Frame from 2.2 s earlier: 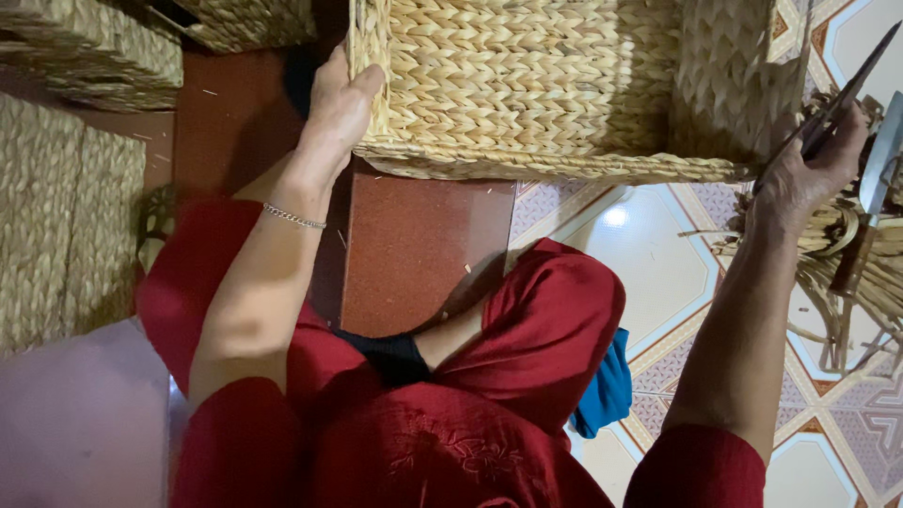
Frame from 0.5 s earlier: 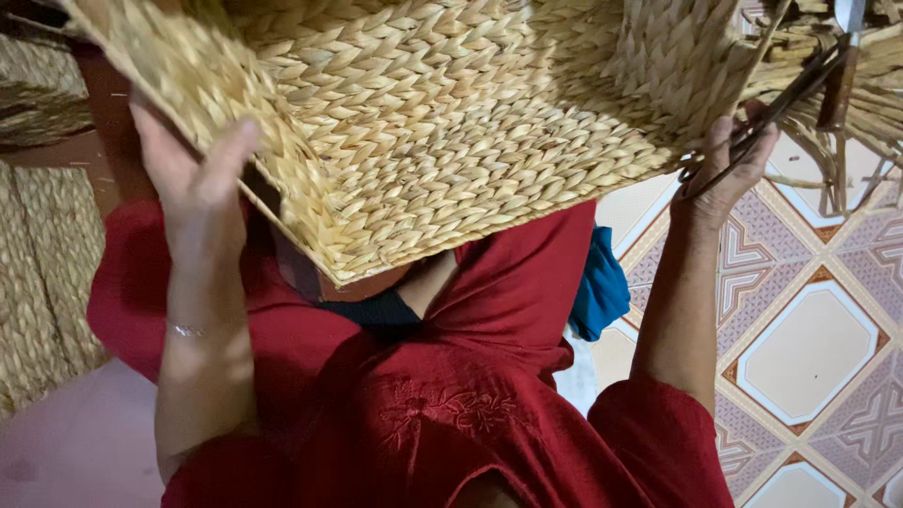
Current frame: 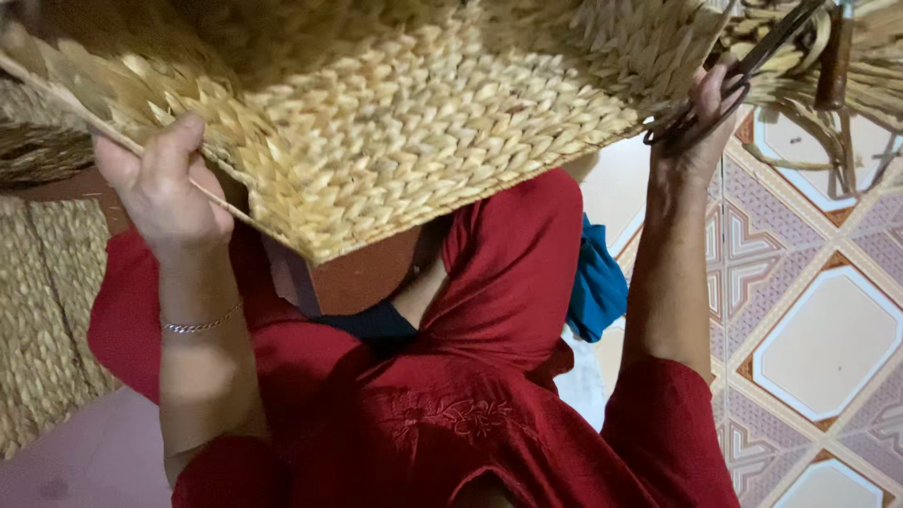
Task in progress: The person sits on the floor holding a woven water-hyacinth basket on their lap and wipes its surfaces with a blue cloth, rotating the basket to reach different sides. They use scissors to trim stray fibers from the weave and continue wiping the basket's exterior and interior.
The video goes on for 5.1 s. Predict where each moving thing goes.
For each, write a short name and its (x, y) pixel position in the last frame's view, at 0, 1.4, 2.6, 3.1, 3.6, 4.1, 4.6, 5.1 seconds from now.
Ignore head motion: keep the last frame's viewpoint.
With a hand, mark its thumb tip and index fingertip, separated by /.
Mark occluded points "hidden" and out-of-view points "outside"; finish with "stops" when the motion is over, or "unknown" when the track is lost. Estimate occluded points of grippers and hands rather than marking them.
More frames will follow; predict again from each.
woven water-hyacinth basket: (395, 99) (403, 76) (381, 74) (381, 74) outside outside outside outside
black metal scissors: (734, 78) (666, 210) stops
blue cloth: (598, 282) (588, 255) (364, 266) (482, 226) outside outside outside (93, 9)
left hand: (187, 131)/(112, 79) (294, 190)/(262, 160) (368, 246)/(367, 209) (339, 253)/(318, 226) (233, 78)/outside (330, 161)/(184, 15) (335, 187)/(135, 39) (332, 176)/(198, 63)
right hand: (722, 60)/(720, 52) (580, 262)/(601, 232) (380, 311)/(366, 282) (491, 228)/(531, 132) outside (268, 83)/(149, 25) outside (268, 85)/(194, 25)

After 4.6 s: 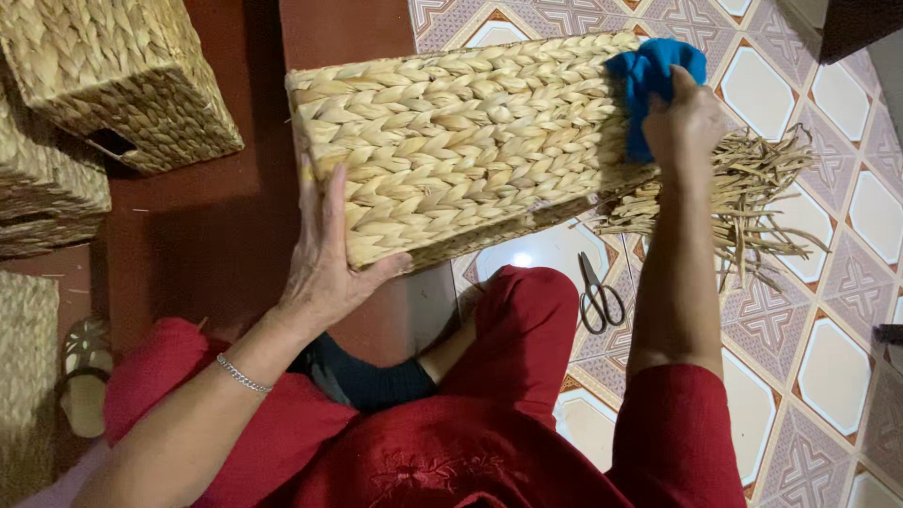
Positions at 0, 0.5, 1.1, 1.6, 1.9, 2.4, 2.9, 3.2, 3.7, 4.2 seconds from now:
woven water-hyacinth basket: (466, 148) (487, 147) (473, 154) (465, 159) (476, 162) (468, 170) (479, 166) (469, 172) (481, 167) (467, 179)
blue cloth: (655, 87) (325, 139) (479, 109) (614, 129) (582, 134) (552, 150) (396, 212) (469, 189) (525, 185) (548, 185)
left hand: (403, 259)/(328, 156) (388, 257)/(324, 176) (364, 247)/(313, 169) (361, 249)/(305, 171) (365, 243)/(299, 168) (359, 255)/(300, 176) (370, 239)/(314, 169) (357, 238)/(320, 174) (366, 230)/(323, 160) (344, 232)/(316, 176)
right hand: (645, 91)/(667, 59) (381, 192)/(362, 155) (468, 163)/(471, 135) (618, 138)/(629, 112) (574, 148)/(584, 123) (563, 181)/(581, 147) (410, 266)/(426, 225) (489, 224)/(507, 191) (515, 219)/(538, 184) (561, 213)/(586, 185)

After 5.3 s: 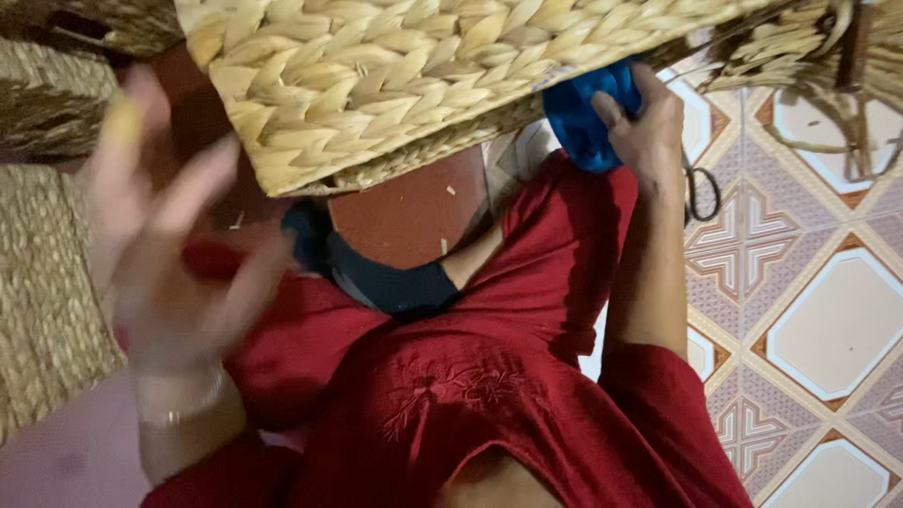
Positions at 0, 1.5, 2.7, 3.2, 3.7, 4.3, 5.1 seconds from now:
woven water-hyacinth basket: (451, 71) (451, 71) (532, 3) outside outside outside outside
blue cloth: (590, 113) hidden outside outside outside outside outside
left hand: (309, 251)/(227, 179) (308, 358)/(184, 356) (325, 131)/(216, 30) (335, 124)/(197, 12) (336, 129)/(201, 30) outside (328, 64)/outside

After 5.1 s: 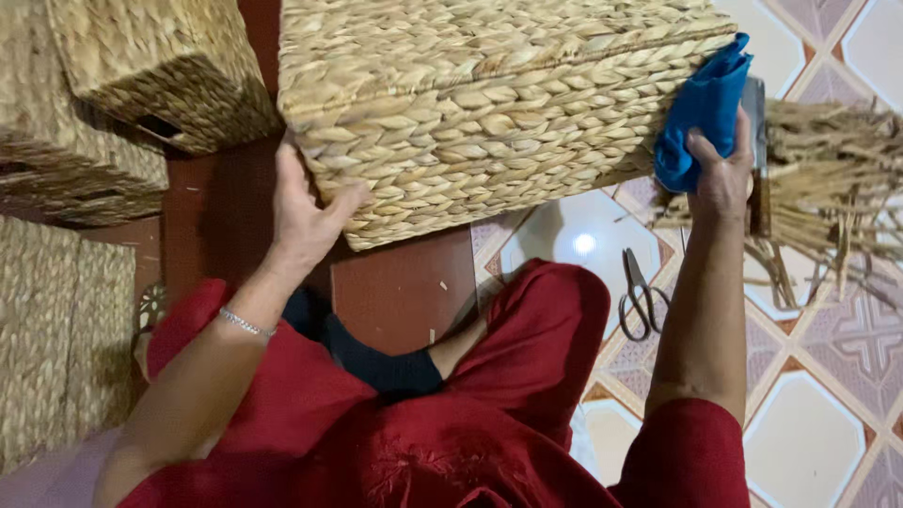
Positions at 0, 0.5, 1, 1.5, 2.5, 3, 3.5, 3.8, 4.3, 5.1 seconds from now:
woven water-hyacinth basket: (501, 99) (484, 145) (478, 143) (480, 136) (478, 160) (486, 167) (495, 168) (494, 139) (490, 124) (493, 149)
blue cloth: (703, 113) (775, 167) (560, 152) (584, 135) (624, 114) (405, 154) (446, 109) (308, 133) (600, 32) (647, 103)
left hand: (361, 186)/(305, 122) (387, 276)/(328, 203) (387, 256)/(318, 196) (392, 259)/(324, 197) (385, 275)/(322, 211) (378, 281)/(327, 218) (387, 276)/(325, 212) (392, 271)/(331, 207) (400, 265)/(332, 205) (398, 273)/(325, 201)
right hand: (689, 135)/(721, 93) (740, 208)/(790, 176) (549, 181)/(563, 151) (599, 149)/(591, 124) (619, 126)/(639, 97) (435, 168)/(429, 154) (421, 124)/(420, 109) (374, 139)/(345, 115) (569, 55)/(592, 38) (644, 116)/(667, 87)

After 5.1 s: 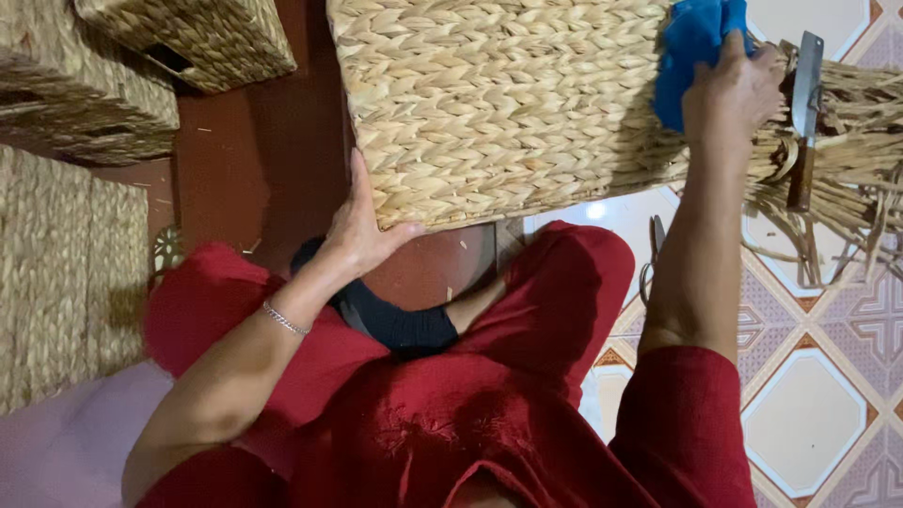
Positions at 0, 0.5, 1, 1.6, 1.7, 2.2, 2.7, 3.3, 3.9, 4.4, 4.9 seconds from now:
woven water-hyacinth basket: (529, 99) (537, 127) (524, 153) (526, 127) (529, 125) (514, 111) (505, 123) (488, 124) (533, 95) (519, 73) (529, 81)
blue cloth: (697, 56) (407, 190) (626, 150) (664, 146) (714, 144) (391, 202) (654, 126) (567, 140) (332, 138) outside (315, 75)
left hand: (419, 228)/(346, 148) (400, 226)/(341, 158) (401, 224)/(329, 148) (409, 229)/(362, 158) (416, 225)/(364, 153) (413, 240)/(386, 178) (412, 241)/(356, 172) (408, 249)/(351, 180) (425, 224)/(383, 164) (428, 220)/(368, 156) (420, 230)/(362, 159)
right hand: (691, 71)/(722, 38) (450, 221)/(438, 187) (599, 176)/(635, 142) (668, 176)/(687, 137) (709, 167)/(742, 132) (444, 243)/(424, 204) (649, 160)/(669, 123) (597, 158)/(596, 123) (377, 165)/(346, 131) (722, 13)/outside (374, 94)/(352, 69)

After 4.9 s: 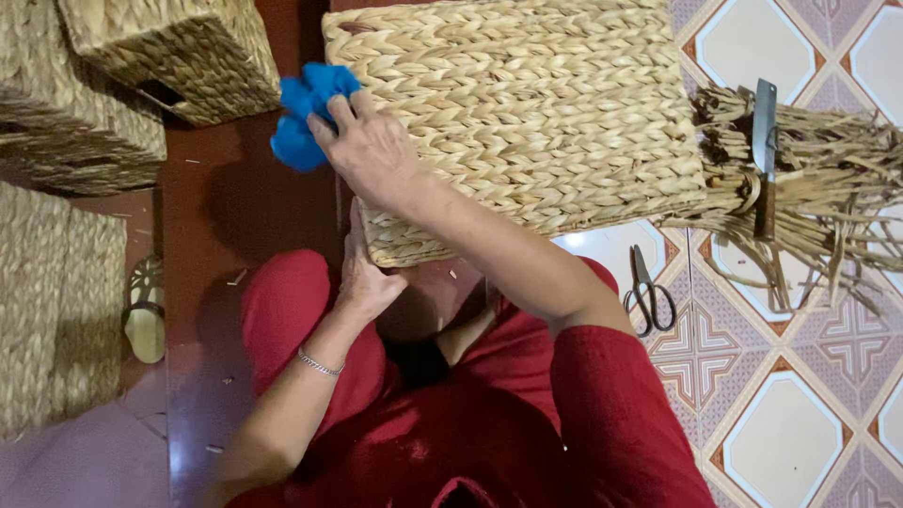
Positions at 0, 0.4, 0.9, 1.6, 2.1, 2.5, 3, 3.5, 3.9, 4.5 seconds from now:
woven water-hyacinth basket: (515, 124) (512, 128) (515, 152) (506, 184) (502, 188) (500, 170) (449, 140) (475, 157) (501, 142) (493, 126)
blue cloth: (313, 116) (658, 58) (380, 242) (488, 209) (621, 198) (696, 188) (650, 206) (623, 90) (329, 132) (524, 11)
left hand: (411, 262)/(356, 194) (427, 267)/(360, 195) (412, 264)/(371, 209) (415, 265)/(372, 215) (412, 270)/(357, 205) (372, 239)/(336, 199) (274, 174)/(261, 149) (363, 261)/(315, 219) (380, 260)/(331, 212) (412, 263)/(339, 202)
right hand: (369, 133)/(349, 110) (671, 70)/(679, 43) (423, 282)/(402, 242) (498, 261)/(497, 224) (636, 226)/(646, 192) (683, 200)/(698, 181) (632, 227)/(666, 198) (593, 118)/(615, 92) (385, 151)/(354, 127) (517, 50)/(524, 28)

